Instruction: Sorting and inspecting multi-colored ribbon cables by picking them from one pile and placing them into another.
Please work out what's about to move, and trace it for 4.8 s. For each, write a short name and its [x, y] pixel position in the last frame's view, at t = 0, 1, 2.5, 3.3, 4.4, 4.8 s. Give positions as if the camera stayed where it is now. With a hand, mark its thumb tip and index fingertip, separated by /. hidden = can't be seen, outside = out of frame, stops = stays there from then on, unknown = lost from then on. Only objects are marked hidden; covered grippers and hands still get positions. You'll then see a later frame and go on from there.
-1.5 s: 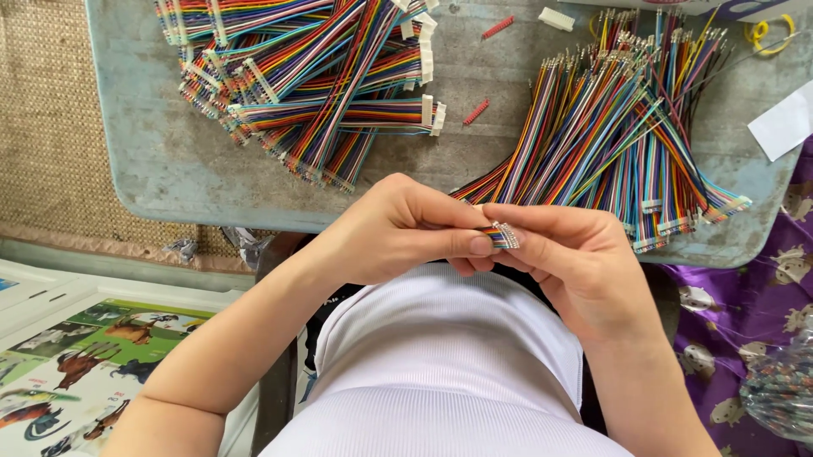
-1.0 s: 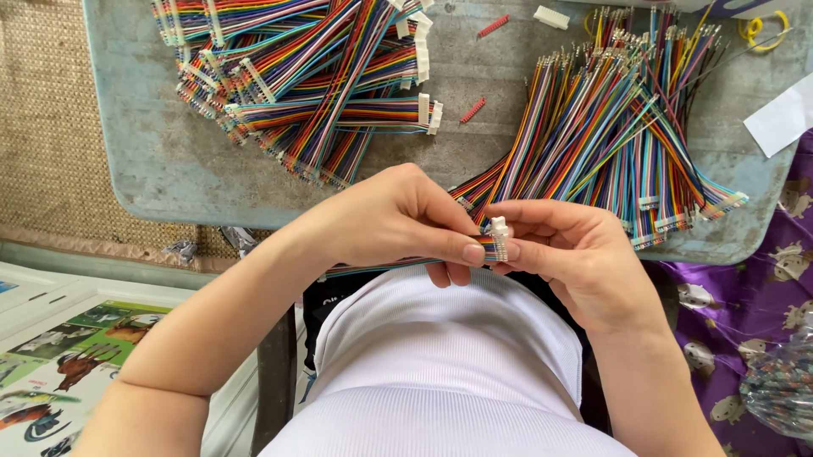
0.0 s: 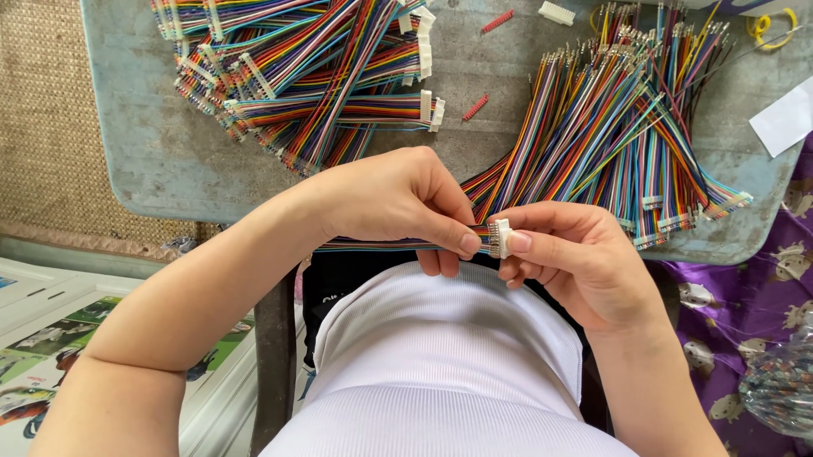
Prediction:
rainbow ribbon cable: [400, 244] [406, 244] [444, 232] [437, 227] [437, 209] [405, 217]
white plastic connector housing: [503, 237] [504, 235] [504, 224] [497, 228] [487, 210] [491, 208]
left hand: [478, 248]/[472, 263] [481, 246]/[471, 258] [479, 216]/[475, 232] [472, 232]/[437, 242] [473, 212]/[437, 222] [473, 212]/[450, 217]
right hand: [515, 243]/[500, 224] [512, 242]/[505, 223] [508, 230]/[503, 214] [500, 234]/[499, 220] [488, 212]/[487, 199] [493, 210]/[493, 201]

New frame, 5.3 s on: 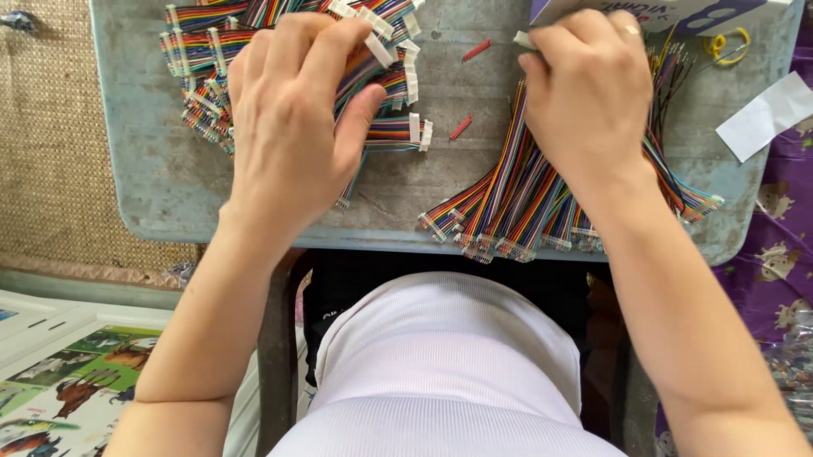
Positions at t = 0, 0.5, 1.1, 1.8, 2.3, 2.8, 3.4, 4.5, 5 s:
rainbow ribbon cable: [346, 83] [314, 129] stops
white plastic connector housing: [379, 51] [381, 79] stops
rainbow ribbon cable: hidden hidden [582, 155] [505, 146] [485, 167] [467, 251] [461, 244] [453, 235] [492, 216]
white plastic connector housing: [525, 41] [525, 22] hidden hidden hidden hidden hidden hidden [508, 204]
left hand: [386, 97]/[373, 51] [518, 277]/[519, 217] [557, 247]/[536, 237] [540, 246]/[563, 223] [502, 157]/[520, 161] [535, 214]/[511, 239] [513, 209]/[499, 229] [506, 203]/[505, 225] [490, 222]/[503, 229]
right hand: [523, 63]/[534, 55] [534, 34]/[536, 45] [566, 222]/[548, 245] [539, 250]/[533, 260] [516, 264]/[516, 274] [556, 185]/[528, 180] [546, 181]/[516, 178] [525, 177]/[497, 177] [521, 216]/[520, 150]

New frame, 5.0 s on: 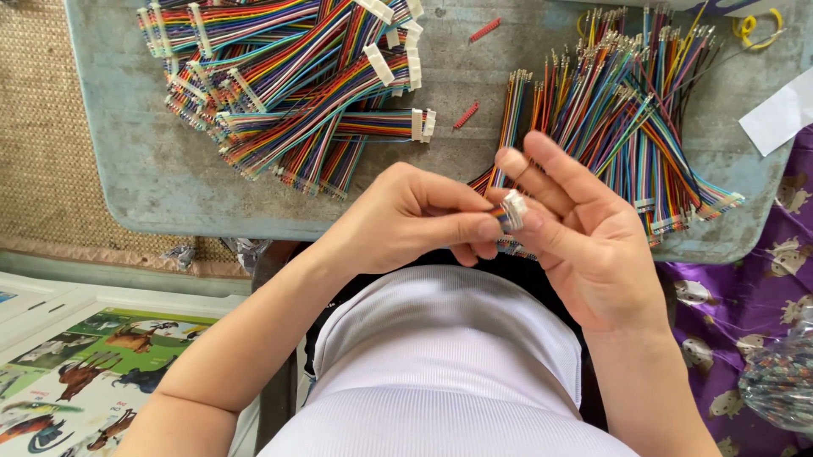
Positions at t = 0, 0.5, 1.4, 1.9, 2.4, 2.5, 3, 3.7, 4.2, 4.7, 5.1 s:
rainbow ribbon cable: [495, 218] [486, 259] [417, 253] [410, 253] [411, 255] [411, 255] [410, 259] [423, 255] [438, 248] [452, 227] [449, 224]
white plastic connector housing: [513, 207] [496, 229] [508, 235] [509, 241] [510, 244] [508, 244] [507, 245] [500, 248] [492, 248] [492, 237] [489, 224]
left hand: [494, 226]/[507, 233] [490, 268]/[485, 279] [485, 251]/[479, 264] [481, 254]/[473, 268] [481, 257]/[474, 271] [483, 257]/[473, 271] [485, 259]/[472, 273] [480, 260]/[467, 277] [481, 259]/[461, 274] [475, 243]/[453, 256] [472, 232]/[444, 240]
right hand: [527, 218]/[527, 145] [509, 244]/[492, 188] [521, 244]/[506, 219] [519, 251]/[507, 230] [519, 250]/[504, 232] [520, 251]/[505, 233] [516, 253]/[505, 232] [510, 253]/[501, 235] [493, 255]/[495, 242] [489, 244]/[496, 232] [490, 233]/[492, 220]

